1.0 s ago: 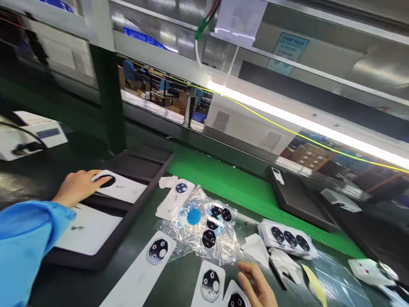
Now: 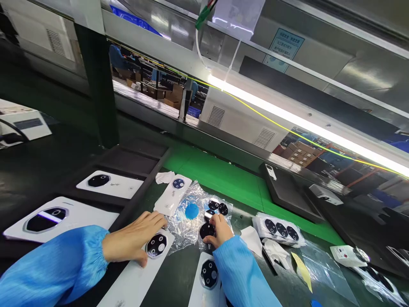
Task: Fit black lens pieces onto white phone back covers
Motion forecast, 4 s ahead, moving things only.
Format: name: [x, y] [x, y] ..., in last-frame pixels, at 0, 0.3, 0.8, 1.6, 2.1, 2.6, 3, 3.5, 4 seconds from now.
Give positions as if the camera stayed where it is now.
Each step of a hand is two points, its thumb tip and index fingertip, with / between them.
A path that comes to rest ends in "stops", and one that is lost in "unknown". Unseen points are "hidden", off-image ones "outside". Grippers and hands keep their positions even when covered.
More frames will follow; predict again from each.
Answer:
white phone back cover with open camera holes: [141, 269] [140, 272] [151, 273] [201, 263] [201, 258] stops
round black lens piece: [206, 231] [206, 232] [211, 237] [237, 250] [231, 254] [229, 258] stops
left hand: [137, 257]/[165, 233] [138, 260]/[163, 237] [157, 267]/[169, 230] [200, 256]/[207, 232] [199, 253]/[206, 231] stops
right hand: [204, 241]/[206, 225] [206, 244]/[203, 223] [211, 250]/[210, 230] [236, 260]/[237, 243] [232, 266]/[231, 248] [230, 269]/[229, 250] stops

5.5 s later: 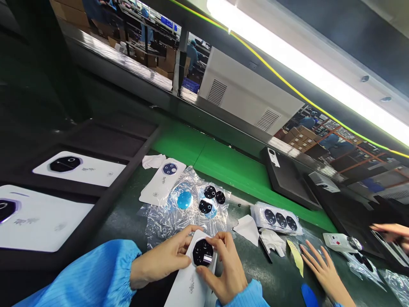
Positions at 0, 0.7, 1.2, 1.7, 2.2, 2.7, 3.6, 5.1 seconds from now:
white phone back cover with open camera holes: [191, 279] [190, 281] [189, 283] [188, 284] [188, 285] [188, 285] [187, 286] [187, 288]
left hand: [188, 266]/[205, 232] [202, 241]/[201, 236] [197, 240]/[202, 236] [200, 249]/[203, 235] [199, 250]/[202, 234] [200, 249]/[202, 234] stops

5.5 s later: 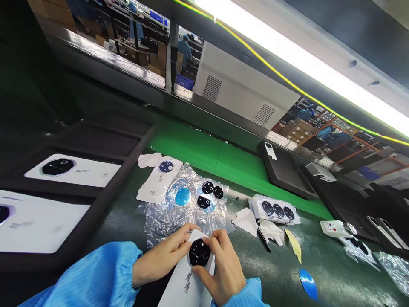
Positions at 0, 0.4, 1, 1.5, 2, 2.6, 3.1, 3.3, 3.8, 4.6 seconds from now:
white phone back cover with open camera holes: [187, 279] [186, 280] [186, 280] [181, 283] [184, 282] [183, 282] [184, 283] [183, 282] [184, 284] [183, 287]
round black lens piece: [199, 252] [198, 254] [199, 254] [196, 258] [198, 257] [198, 257] [198, 257] [199, 257] [200, 261] [199, 262]
right hand: [202, 267]/[200, 244] [201, 269]/[199, 245] [196, 270]/[200, 245] [197, 273]/[198, 251] [200, 272]/[200, 250] [199, 272]/[200, 250] [201, 272]/[200, 250] [200, 271]/[201, 251] [201, 275]/[203, 253] [201, 276]/[202, 255]

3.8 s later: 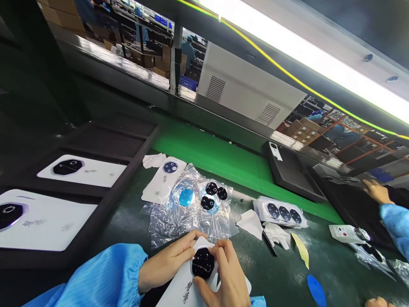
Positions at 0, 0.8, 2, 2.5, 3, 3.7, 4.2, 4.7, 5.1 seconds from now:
white phone back cover with open camera holes: [188, 287] [187, 290] [186, 290] [185, 290] [186, 290] [186, 289] [190, 285] [191, 284] [191, 279]
round black lens piece: [203, 263] [202, 265] [202, 265] [201, 266] [201, 267] [202, 265] [203, 260] [203, 256] [203, 253]
left hand: [201, 249]/[208, 235] [202, 248]/[207, 238] [200, 252]/[207, 237] [200, 251]/[207, 239] [200, 250]/[208, 239] [199, 248]/[208, 240] [196, 254]/[205, 233] [193, 261]/[204, 229] [193, 247]/[201, 226]
right hand: [204, 278]/[207, 255] [204, 279]/[206, 258] [202, 276]/[203, 257] [202, 277]/[204, 255] [203, 277]/[204, 255] [203, 276]/[205, 254] [203, 273]/[203, 251] [202, 271]/[202, 245] [203, 265]/[204, 243]

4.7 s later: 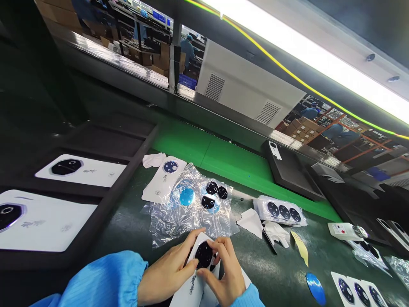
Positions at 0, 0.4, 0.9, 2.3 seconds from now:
white phone back cover with open camera holes: [192, 282] [192, 278] [193, 276] [197, 270]
round black lens piece: [204, 255] [204, 252] [203, 251] [199, 284]
left hand: [195, 260]/[205, 229] [194, 246]/[202, 225] [197, 240]/[206, 232] [200, 246]/[206, 230]
right hand: [203, 270]/[203, 244] [204, 264]/[205, 242] [205, 263]/[202, 247] [207, 273]/[200, 273]

